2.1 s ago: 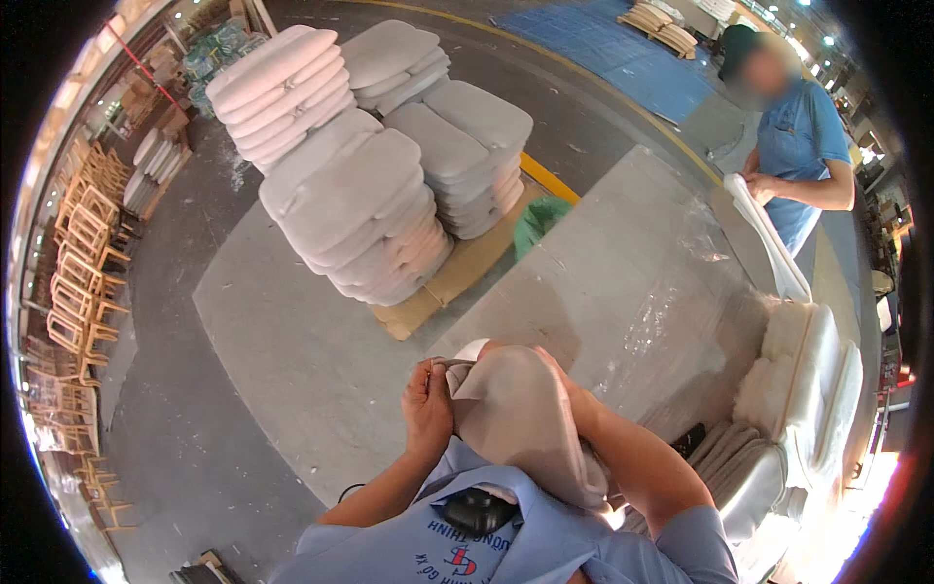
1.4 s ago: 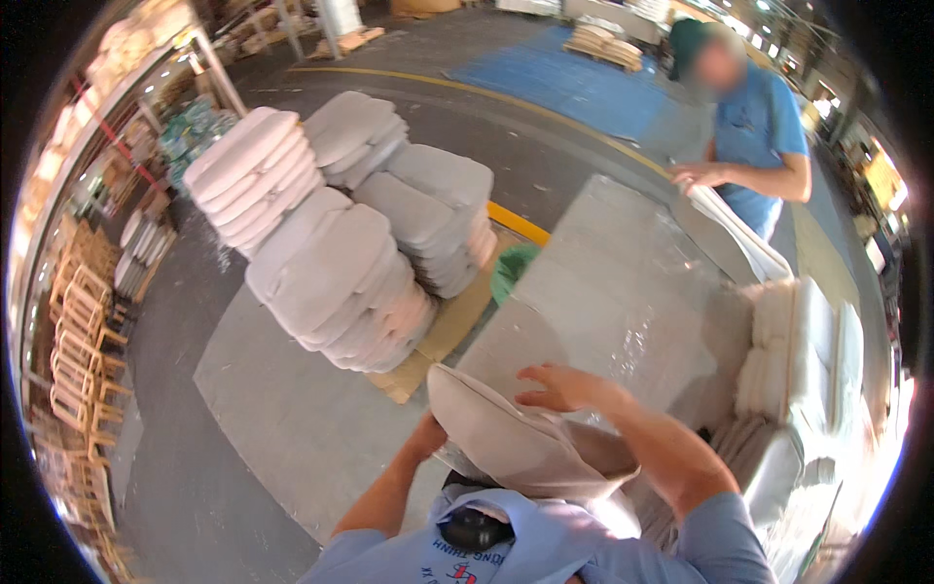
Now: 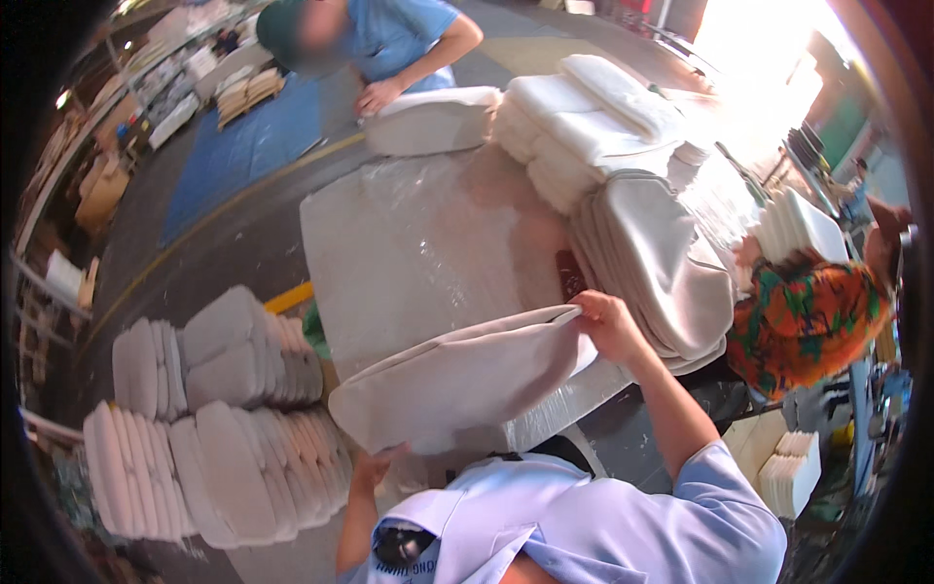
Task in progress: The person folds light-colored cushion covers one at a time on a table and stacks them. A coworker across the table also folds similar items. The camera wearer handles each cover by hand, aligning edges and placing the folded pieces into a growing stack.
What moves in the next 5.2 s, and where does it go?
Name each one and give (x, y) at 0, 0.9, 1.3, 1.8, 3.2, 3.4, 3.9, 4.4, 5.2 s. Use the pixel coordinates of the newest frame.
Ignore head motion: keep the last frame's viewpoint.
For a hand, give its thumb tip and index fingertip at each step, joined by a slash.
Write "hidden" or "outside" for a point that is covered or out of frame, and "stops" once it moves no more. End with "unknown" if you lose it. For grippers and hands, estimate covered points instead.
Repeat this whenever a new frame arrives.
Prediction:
light gray fabric cushion cover: (460, 383) (469, 409) (470, 410) (523, 404) (555, 430) (545, 434) (534, 428) (543, 429) (530, 433)
left hand: (408, 445)/(402, 425) (396, 433)/(395, 424) (374, 448)/(373, 442) (517, 351)/(522, 332) (591, 409)/(600, 392) (575, 388)/(588, 379) (545, 406)/(553, 396) (557, 395)/(555, 389) (560, 408)/(556, 402)
right hand: (573, 322)/(565, 309) (558, 362)/(558, 357) (562, 368)/(557, 360) (568, 378)/(560, 364) (583, 398)/(557, 410) (571, 415)/(555, 425) (569, 417)/(581, 410) (563, 418)/(571, 413) (567, 415)/(577, 401)

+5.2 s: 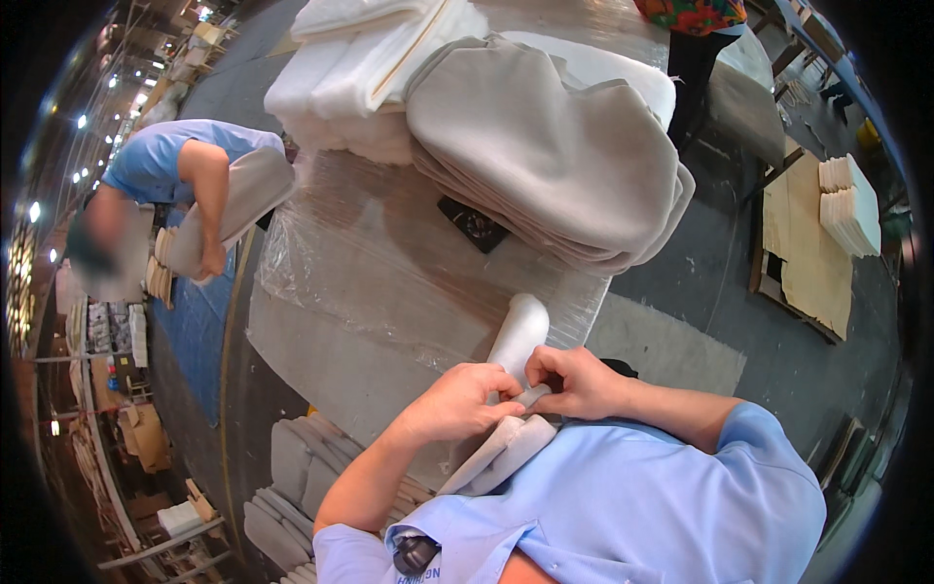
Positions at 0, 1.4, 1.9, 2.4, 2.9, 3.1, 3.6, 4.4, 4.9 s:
light gray fabric cushion cover: (499, 456) (495, 439) (492, 438) (496, 436) (498, 436) (496, 433) (496, 425) (479, 386) (487, 388)
white padded cushion insert: (518, 336) (525, 326) (524, 324) (527, 322) (529, 321) (526, 321) (527, 313) (525, 300) hidden
left hand: (518, 408)/(515, 398) (523, 378)/(521, 370) (525, 371)/(519, 365) (527, 376)/(530, 366) (527, 373)/(526, 368) (522, 372)/(520, 366) (523, 357)/(526, 348) (526, 325)/(522, 326) (527, 316)/(524, 322)
right hand: (534, 406)/(537, 383) (538, 400)/(541, 393) (536, 400)/(529, 390) (540, 393)/(548, 387) (542, 386)/(550, 386) (541, 389)/(545, 391) (545, 372)/(552, 363) (538, 326)/(539, 338) (535, 323)/(537, 336)

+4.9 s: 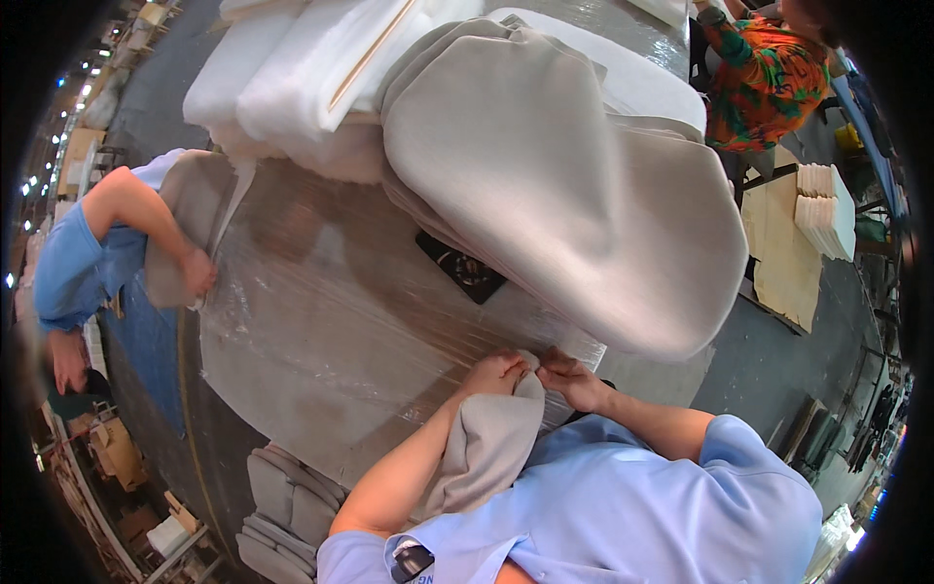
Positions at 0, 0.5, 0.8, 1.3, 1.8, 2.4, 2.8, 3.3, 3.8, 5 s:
light gray fabric cushion cover: (486, 445) (515, 456) (535, 453) (537, 438) (540, 421) (537, 417) (537, 417) (530, 430) (498, 440) (478, 430)
left hand: (525, 367)/(519, 370) (564, 385)/(556, 385) (586, 390)/(576, 390) (574, 375)/(567, 376) (582, 361)/(568, 359) (521, 401)/(508, 393) (508, 416)/(497, 409) (477, 443)/(467, 443) (416, 505)/(416, 501) (470, 453)/(460, 415)
right hand: (534, 375)/(533, 383) (574, 390)/(574, 402) (593, 391)/(588, 407) (579, 378)/(572, 389) (581, 359)/(570, 364) (582, 357)/(571, 360) (582, 360)/(569, 361) (570, 350)/(562, 332) (497, 427)/(504, 397) (498, 421)/(483, 407)

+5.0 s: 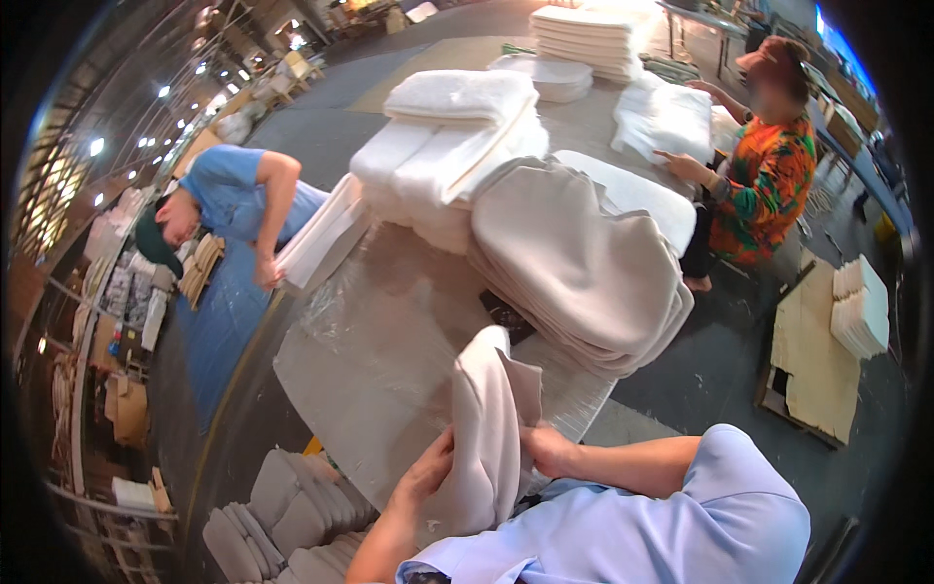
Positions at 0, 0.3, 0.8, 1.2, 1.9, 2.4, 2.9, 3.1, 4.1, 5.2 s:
light gray fabric cushion cover: (486, 435) (517, 464) (522, 471) (535, 469) (526, 457) (521, 466) (510, 473) (512, 485) (549, 496) (508, 481)
left hand: (473, 447)/(475, 427) (506, 469)/(499, 445) (492, 460)/(496, 466) (504, 461)/(500, 464) (505, 459)/(505, 464) (501, 469)/(498, 464) (516, 452)/(524, 457) (520, 457)/(521, 458) (545, 465)/(542, 462) (517, 464)/(517, 470)
right hand: (503, 422)/(495, 422) (524, 463)/(513, 471) (558, 435)/(549, 428) (568, 456)/(559, 451) (577, 418)/(567, 423) (559, 441)/(545, 443) (572, 435)/(563, 439) (571, 445)/(564, 452) (552, 450)/(554, 454) (570, 439)/(565, 444)

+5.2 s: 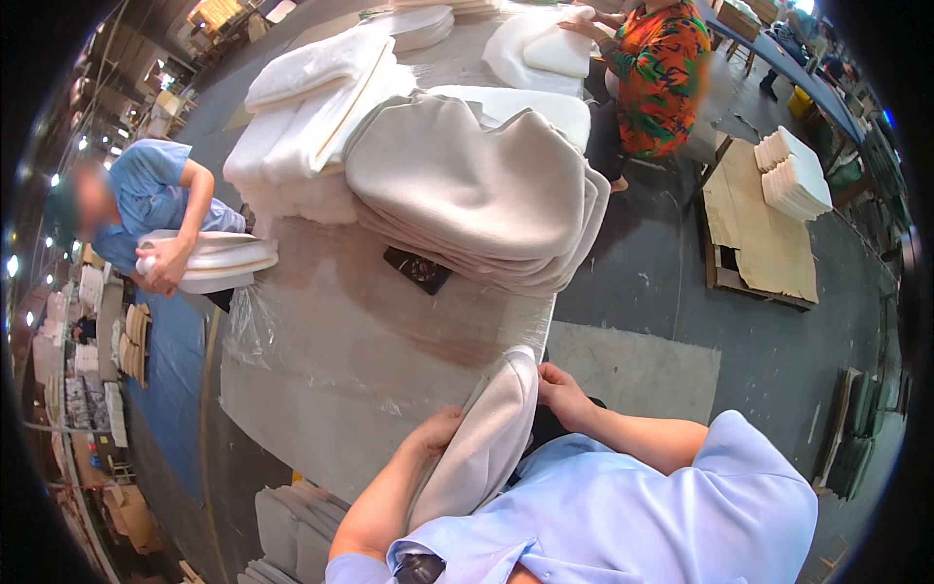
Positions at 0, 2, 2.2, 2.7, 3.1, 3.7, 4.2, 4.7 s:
light gray fabric cushion cover: (482, 438) (524, 440) (520, 449) (528, 448) (523, 439) (519, 435) (546, 430) (550, 427)
left hand: (484, 416)/(487, 423) (518, 378)/(513, 379) (514, 394)/(510, 393) (517, 399)/(514, 393) (515, 383)/(510, 382) (527, 382)/(520, 390) (541, 364)/(530, 374) (547, 361)/(539, 367)
right hand: (528, 372)/(526, 379) (527, 395)/(512, 401) (528, 402)/(529, 405) (538, 379)/(533, 380) (534, 366)/(535, 367) (533, 368)/(543, 371) (546, 358)/(550, 363) (553, 356)/(558, 362)

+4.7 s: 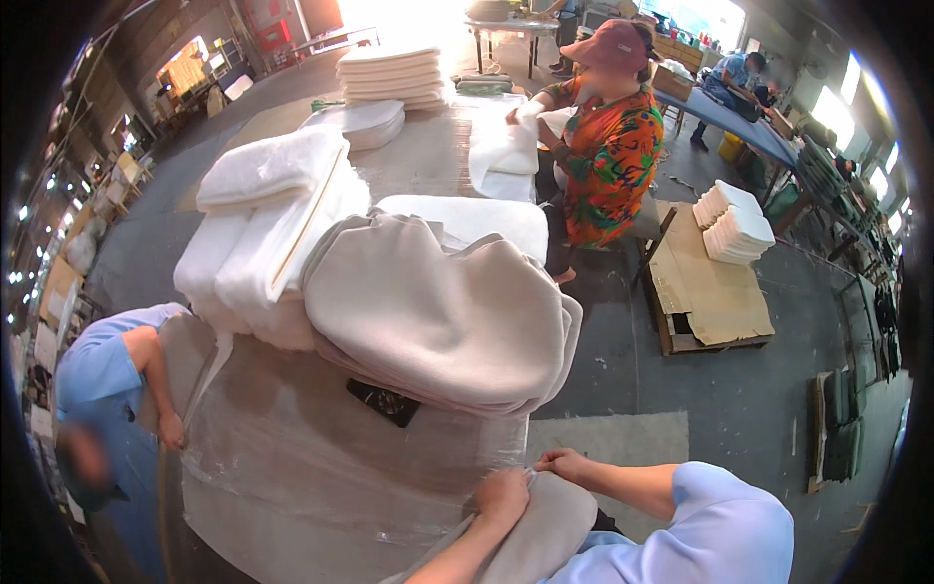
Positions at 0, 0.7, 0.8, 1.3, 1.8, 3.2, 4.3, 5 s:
light gray fabric cushion cover: (540, 531) (548, 521) (548, 520) (554, 521) (546, 516) (482, 546) (504, 541) (460, 566)
left hand: (527, 473)/(518, 479) (536, 467)/(524, 466) (536, 467)/(524, 466) (539, 467)/(527, 469) (536, 462)/(525, 460) (490, 476)/(479, 474) (495, 506)/(493, 493) unknown
right hand: (530, 466)/(537, 471) (539, 462)/(543, 467) (539, 463)/(543, 467) (535, 475)/(532, 479) (535, 466)/(527, 475) (554, 466)/(539, 471) (544, 431)/(517, 447) (539, 546)/(503, 538)

